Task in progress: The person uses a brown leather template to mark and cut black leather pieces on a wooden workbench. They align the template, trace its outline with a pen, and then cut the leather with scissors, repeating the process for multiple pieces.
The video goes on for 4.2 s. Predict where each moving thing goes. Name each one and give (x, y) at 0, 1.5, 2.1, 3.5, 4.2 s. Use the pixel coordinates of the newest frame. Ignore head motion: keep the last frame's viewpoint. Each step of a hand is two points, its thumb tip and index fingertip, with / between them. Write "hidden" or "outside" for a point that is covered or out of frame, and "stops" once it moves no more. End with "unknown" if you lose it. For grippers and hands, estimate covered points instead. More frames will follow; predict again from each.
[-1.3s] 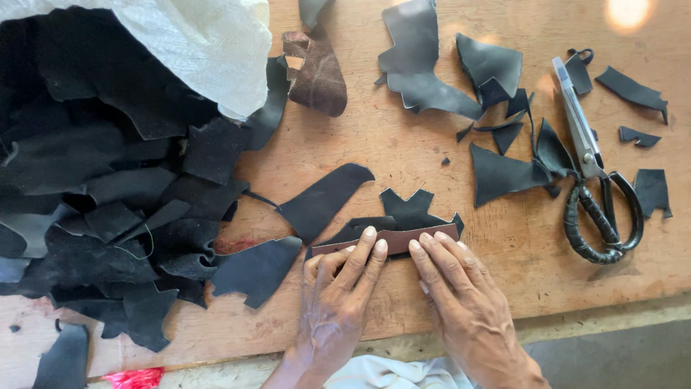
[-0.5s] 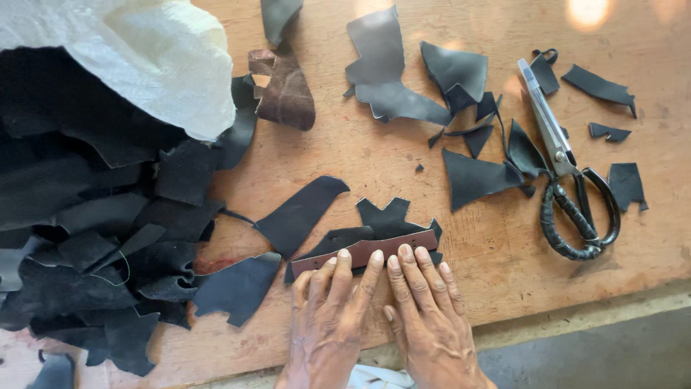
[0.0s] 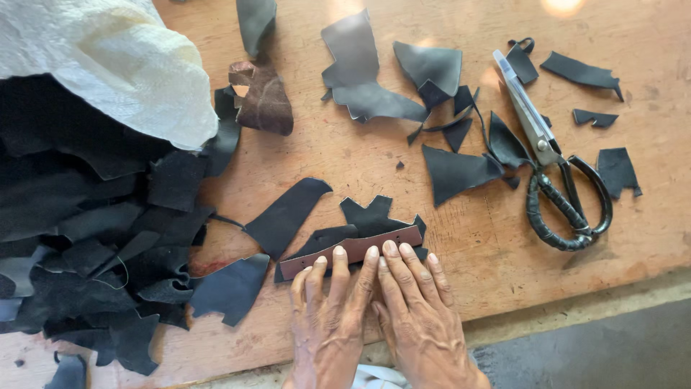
brown leather template strip: (354, 250) (351, 252) hidden (341, 253) (341, 250)
clear ballpoint pen: (520, 95) (418, 202) (305, 269) (350, 262) (359, 255)
black leather piece with notched tabs: (373, 221) hidden (433, 198) (396, 196) (399, 197)
elongated black leather piece: (322, 239) (341, 238) (331, 255) (338, 239) (342, 235)
left hand: (356, 298)/(372, 254) (451, 325)/(401, 258) (452, 338)/(426, 277) (441, 323)/(403, 259) (437, 325)/(406, 263)
right hand: (382, 302)/(384, 258) (375, 253)/(362, 244) (282, 306)/(279, 291) (320, 282)/(317, 272) (329, 273)/(321, 265)

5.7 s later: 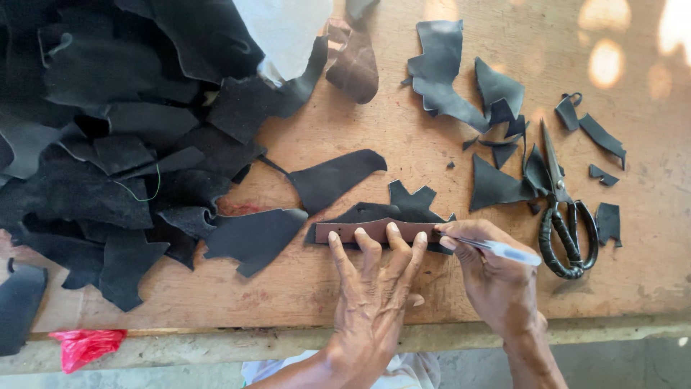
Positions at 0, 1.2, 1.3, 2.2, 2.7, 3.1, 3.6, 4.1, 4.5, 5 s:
brown leather template strip: (377, 231) (384, 236) (383, 234) (379, 229) (378, 226) (379, 225) (385, 226) (394, 226) (393, 224) (399, 226)
clear ballpoint pen: (491, 246) (532, 233) (534, 235) (521, 237) (516, 219) (479, 220) (471, 217) (542, 212) (488, 210) (483, 204)
black leather piece with notched tabs: (413, 209) (414, 212) (413, 209) (410, 205) (411, 202) (412, 200) (418, 196) (427, 202) (425, 197) (430, 192)
elongated black leather piece: (356, 215) (361, 218) (359, 215) (355, 211) (355, 209) (360, 209) (366, 210) (370, 208) (373, 207) (380, 209)
left hand: (419, 298)/(420, 233) (422, 304)/(428, 235) (420, 308)/(437, 239) (419, 300)/(434, 230) (423, 299)/(434, 228) (428, 297)/(434, 228) (409, 290)/(430, 242) (442, 299)/(450, 230) (443, 294)/(449, 227) (446, 295)/(444, 235)
right hand: (449, 236)/(451, 228) (479, 233)/(484, 225) (480, 234)/(485, 227) (470, 232)/(478, 226) (467, 221)/(474, 212) (439, 220)/(443, 213) (427, 220)/(429, 210) (487, 218)/(492, 209) (447, 217)/(448, 209) (441, 212)/(442, 203)

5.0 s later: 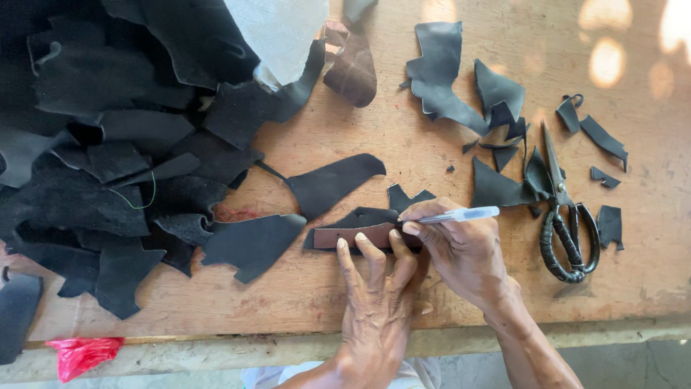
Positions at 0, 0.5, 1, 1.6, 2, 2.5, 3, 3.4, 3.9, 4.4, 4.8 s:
brown leather template strip: (376, 234) (385, 236) (394, 239) (355, 245) (355, 249) (384, 246) (383, 247) (404, 249) (408, 256) hidden hidden
clear ballpoint pen: (451, 216) (466, 217) (465, 218) (398, 223) (376, 212) (444, 218) (426, 227) (629, 260) (453, 298) (459, 291) (521, 288)
black leather piece with notched tabs: (406, 201) (416, 201) (421, 201) (438, 201) (455, 212) (426, 198) (428, 198) (446, 224) (475, 243) (482, 229) (474, 207)
elongated black leather piece: (357, 218) (366, 219) (375, 222) (340, 244) (340, 247) (383, 229) (380, 230) (389, 231) hidden hidden hidden
left hand: (422, 303)/(419, 244) (430, 303)/(432, 243) (445, 309)/(438, 250) (449, 314)/(444, 257) (453, 322)/(456, 258) (455, 316)/(443, 251) (457, 318)/(444, 256) (441, 312)/(452, 256) (444, 267)/(461, 270) (499, 264)/(463, 263) (521, 260)/(498, 249)
right hand: (412, 223)/(412, 215) (422, 226)/(422, 218) (424, 228)/(422, 218) (381, 238)/(378, 227) (353, 237)/(350, 227) (424, 238)/(415, 228) (413, 242)/(404, 230) (534, 241)/(537, 235) (410, 292)/(413, 277) (412, 283)/(417, 271) (468, 279)/(476, 266)

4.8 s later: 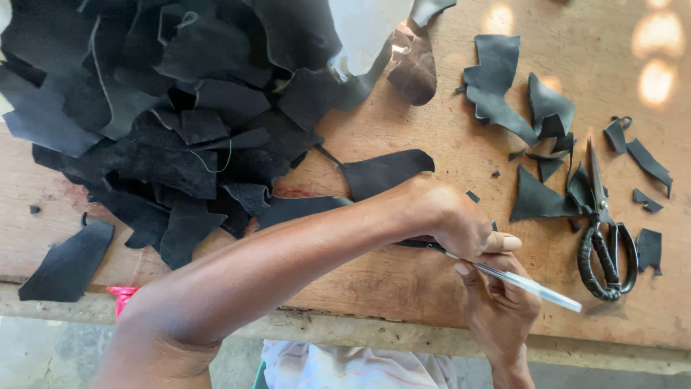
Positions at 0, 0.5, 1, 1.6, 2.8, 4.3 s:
clear ballpoint pen: (510, 278) (472, 277) (462, 271) (495, 273) (563, 279) (528, 269)
black leather piece with notched tabs: (473, 199) hidden hidden hidden (491, 212) (486, 198)
left hand: (515, 253)/(494, 246) (520, 248)/(489, 251) (525, 249)/(490, 249) (506, 254)/(478, 265) (532, 246)/(464, 234) (530, 237)/(468, 230)
right hand: (457, 266)/(466, 252) (429, 263)/(433, 249) (417, 256)/(419, 245) (449, 262)/(453, 244) (511, 265)/(518, 257) (473, 253)/(478, 241)

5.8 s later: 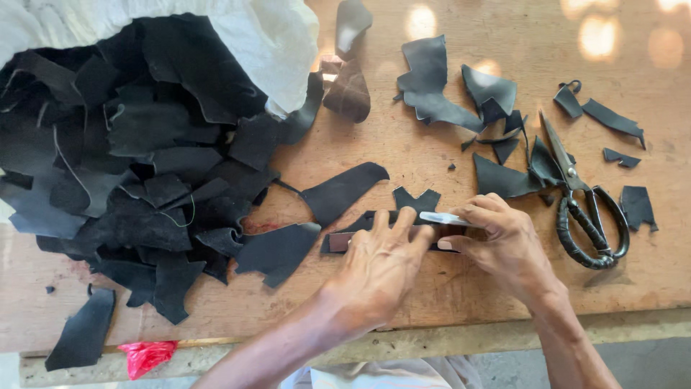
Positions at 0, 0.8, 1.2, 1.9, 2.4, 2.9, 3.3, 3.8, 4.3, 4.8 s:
brown leather template strip: (391, 238) (403, 255) (408, 290) stops
clear ballpoint pen: (449, 219) (442, 243) (565, 250) (486, 214) (474, 213) (467, 231) (473, 217) (470, 217) (511, 158) (449, 196)
black leather piece with notched tabs: (418, 205) (425, 211) (438, 222) (419, 216) (414, 212) (415, 210) (412, 210) (412, 210) (421, 226) (435, 225)
elongated black leather piece: (360, 223) hidden hidden hidden hidden hidden hidden hidden hidden (381, 228)
left hand: (386, 277)/(417, 238) (394, 225)/(414, 216) (403, 233)/(413, 221) (401, 238)/(407, 217) (398, 239)/(404, 217) (396, 236)/(400, 218) (395, 238)/(400, 219) (397, 237)/(401, 219) (384, 248)/(381, 211) (412, 250)/(385, 225)
right hand: (444, 244)/(451, 213) (451, 255)/(444, 237) (497, 231)/(477, 239) (426, 224)/(428, 215) (413, 223)/(421, 215) (407, 241)/(415, 231) (412, 226)/(419, 219) (412, 227)/(419, 218) (479, 212)/(497, 193) (544, 212)/(553, 204)

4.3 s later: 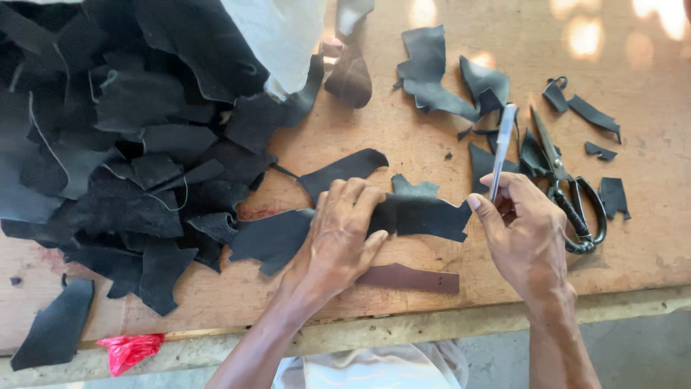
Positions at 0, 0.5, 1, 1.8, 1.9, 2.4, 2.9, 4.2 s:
clear ballpoint pen: (501, 151) (441, 187) stops
large black-handled scissors: (563, 182) (563, 182) (566, 178) (518, 294) (504, 305) (464, 321) (443, 316) (452, 319)
black leather piece with notched tabs: (421, 214) (435, 212) (434, 209) (429, 216) (426, 212) (414, 213) (407, 216) (420, 219)
elongated black leather piece: hidden (387, 215) (331, 232) stops
left hand: (384, 236)/(383, 199) (413, 236)/(386, 213) (423, 193)/(417, 186) (430, 221)/(414, 186) (424, 215)/(410, 184) (412, 208)/(399, 169) (410, 237)/(409, 211) (425, 237)/(423, 207)
right hand: (474, 201)/(490, 183) (531, 202)/(538, 194) (569, 215)/(580, 202) (533, 339)/(499, 334) (509, 331)/(488, 345) (455, 346)/(447, 355) (433, 362)/(440, 353) (435, 346)/(451, 361)

